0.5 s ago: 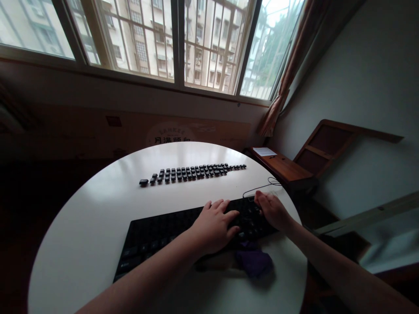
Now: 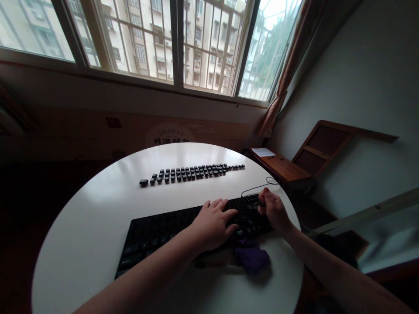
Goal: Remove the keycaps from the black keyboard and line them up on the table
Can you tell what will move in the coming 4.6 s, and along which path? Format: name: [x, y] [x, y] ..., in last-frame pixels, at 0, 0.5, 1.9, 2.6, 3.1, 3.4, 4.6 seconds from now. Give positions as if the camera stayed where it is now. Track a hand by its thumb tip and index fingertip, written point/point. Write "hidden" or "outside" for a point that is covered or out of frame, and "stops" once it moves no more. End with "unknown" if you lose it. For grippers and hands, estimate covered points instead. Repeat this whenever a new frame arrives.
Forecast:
wire keycap puller: [263, 203] [267, 227] hidden [272, 189] [266, 193] [262, 195] [281, 217]
black keycap: [252, 208] [241, 217] [229, 170] [235, 167] stops
left hand: [237, 227]/[238, 212] [244, 219]/[240, 218] [233, 209]/[224, 220] [240, 227]/[242, 215] [241, 230]/[244, 217] [241, 230]/[244, 216] [238, 208]/[234, 215]
right hand: [266, 186]/[264, 200] [271, 227]/[263, 237] [230, 173]/[227, 171] [274, 179]/[263, 188] unknown

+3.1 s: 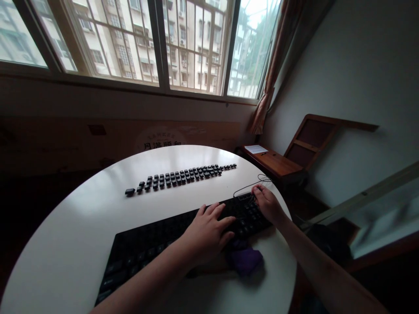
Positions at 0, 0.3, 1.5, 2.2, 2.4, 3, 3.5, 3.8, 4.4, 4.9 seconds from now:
wire keycap puller: [256, 192] [253, 195] [268, 218] [245, 183] [246, 184] [251, 189] [255, 193] [262, 193] [256, 196] [273, 197]
black keycap: hidden hidden [223, 207] [229, 183] [229, 170] [225, 169] [228, 168] stops
left hand: [233, 234]/[236, 219] [233, 234]/[236, 219] [227, 212]/[225, 219] [224, 206]/[220, 217] [223, 208]/[217, 221] [224, 210]/[217, 225] [225, 223]/[217, 230] [225, 223]/[217, 231] [224, 224]/[217, 231] [226, 222]/[218, 227]

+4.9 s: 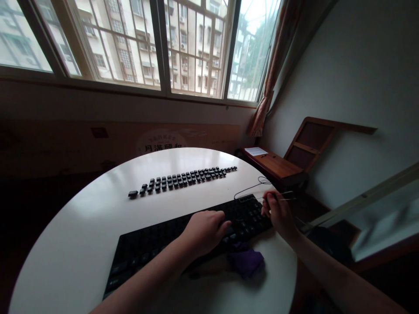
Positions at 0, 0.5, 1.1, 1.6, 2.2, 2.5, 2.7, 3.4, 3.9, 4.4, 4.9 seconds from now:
wire keycap puller: [274, 199] [266, 213] [245, 190] [255, 190] [267, 190] [267, 194] [265, 192] [262, 196] [266, 213] [254, 209] [239, 210]
black keycap: [259, 204] [223, 206] [229, 190] [229, 173] hidden hidden hidden hidden hidden hidden hidden
black keycap: hidden hidden hidden hidden hidden hidden hidden hidden [240, 209] [226, 207] [226, 205]
left hand: [228, 224]/[220, 229] [226, 211]/[223, 220] [223, 206]/[220, 212] [222, 210]/[216, 216] [230, 228]/[231, 216] [230, 228]/[230, 212] [230, 228]/[230, 213] [230, 229]/[230, 212] [235, 223]/[233, 212] [228, 213]/[225, 221] [229, 211]/[227, 217]
right hand: [268, 195]/[264, 199] [259, 213]/[248, 212] [233, 190]/[229, 187] [229, 173]/[228, 173] [265, 181]/[258, 191] [264, 188]/[261, 195] [263, 187]/[261, 194] [259, 195]/[259, 202] [261, 208]/[256, 215] [251, 209]/[242, 209] [231, 207]/[227, 202]

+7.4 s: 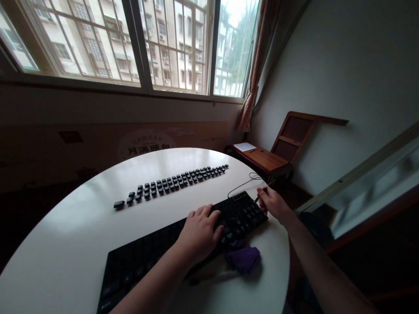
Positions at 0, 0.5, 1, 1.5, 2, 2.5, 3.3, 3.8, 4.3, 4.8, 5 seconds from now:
wire keycap puller: [262, 194] [258, 196] [256, 212] [252, 238] [242, 212] [234, 198] [244, 176] [249, 164] [192, 196] [130, 248] [126, 257]
long black keycap: hidden hidden hidden [227, 224] [221, 206] [220, 199] [226, 172] [229, 175] stops
left hand: [222, 227]/[221, 214] [222, 227]/[221, 214] [223, 225]/[222, 211] [225, 220]/[228, 214] [216, 215]/[222, 208] [210, 208]/[212, 202] [225, 232]/[221, 210] [226, 230]/[222, 211] [133, 238]/[136, 223] [108, 303]/[122, 273] [109, 305]/[122, 274]

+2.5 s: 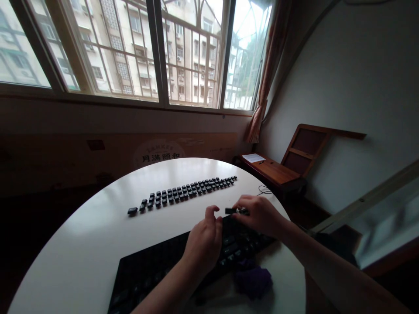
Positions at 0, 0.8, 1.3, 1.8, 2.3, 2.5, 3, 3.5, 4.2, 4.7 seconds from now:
wire keycap puller: [244, 211] [254, 188] [260, 176] [206, 207] [144, 254] [139, 264] [139, 275] [164, 239] [156, 246] [157, 243]
long black keycap: [230, 211] [236, 183] [239, 186] stops
wide black keycap: hidden hidden hidden hidden hidden hidden [129, 300] [106, 251] [130, 227] [130, 226]
left hand: [220, 220]/[222, 214] [234, 247]/[230, 223] [235, 244]/[231, 223] [148, 244]/[150, 230] [120, 309]/[133, 280] [120, 312]/[134, 280] [123, 304]/[136, 283] [107, 255]/[115, 246] [127, 228]/[129, 223] [124, 229]/[125, 218]
right hand: [236, 212]/[236, 209] [235, 184]/[240, 184] [261, 162]/[252, 172] [201, 214]/[199, 214] [133, 266]/[139, 270] [130, 280]/[134, 283] [133, 283]/[136, 284] [156, 242]/[155, 248] [149, 252]/[150, 257] [149, 248]/[150, 255]

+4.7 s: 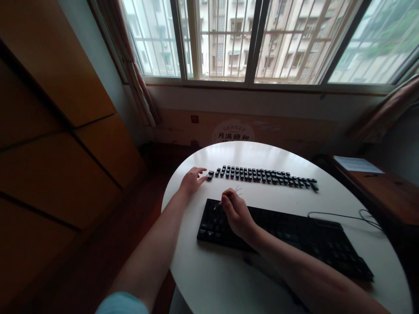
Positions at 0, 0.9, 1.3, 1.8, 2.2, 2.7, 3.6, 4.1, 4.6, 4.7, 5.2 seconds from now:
wire keycap puller: [227, 198] [219, 212] [223, 212] [229, 210] [235, 205] [228, 207] [239, 198] [236, 206] [226, 219] [230, 215] [249, 201]
black keycap: hidden hidden [218, 220] [218, 212] [214, 176] [216, 176] stops
black keycap: hidden hidden hidden hidden hidden hidden hidden hidden hidden [223, 225] [233, 206]
left hand: [206, 178]/[207, 172] [208, 220]/[215, 216] [213, 220]/[218, 212] [214, 214]/[217, 210] [211, 180]/[214, 176] [215, 179]/[216, 176] [214, 174]/[217, 173] [224, 199]/[229, 196] [222, 201]/[229, 201] [223, 200]/[229, 201] [231, 209]/[235, 206]
right hand: [222, 198]/[221, 202] [216, 217]/[217, 220] [221, 215]/[221, 217] [227, 212]/[226, 213] [229, 206]/[228, 209] [226, 210]/[225, 211] [233, 201]/[232, 202] [231, 208]/[231, 212] [224, 226]/[225, 226] [230, 216]/[230, 217] [247, 200]/[244, 202]

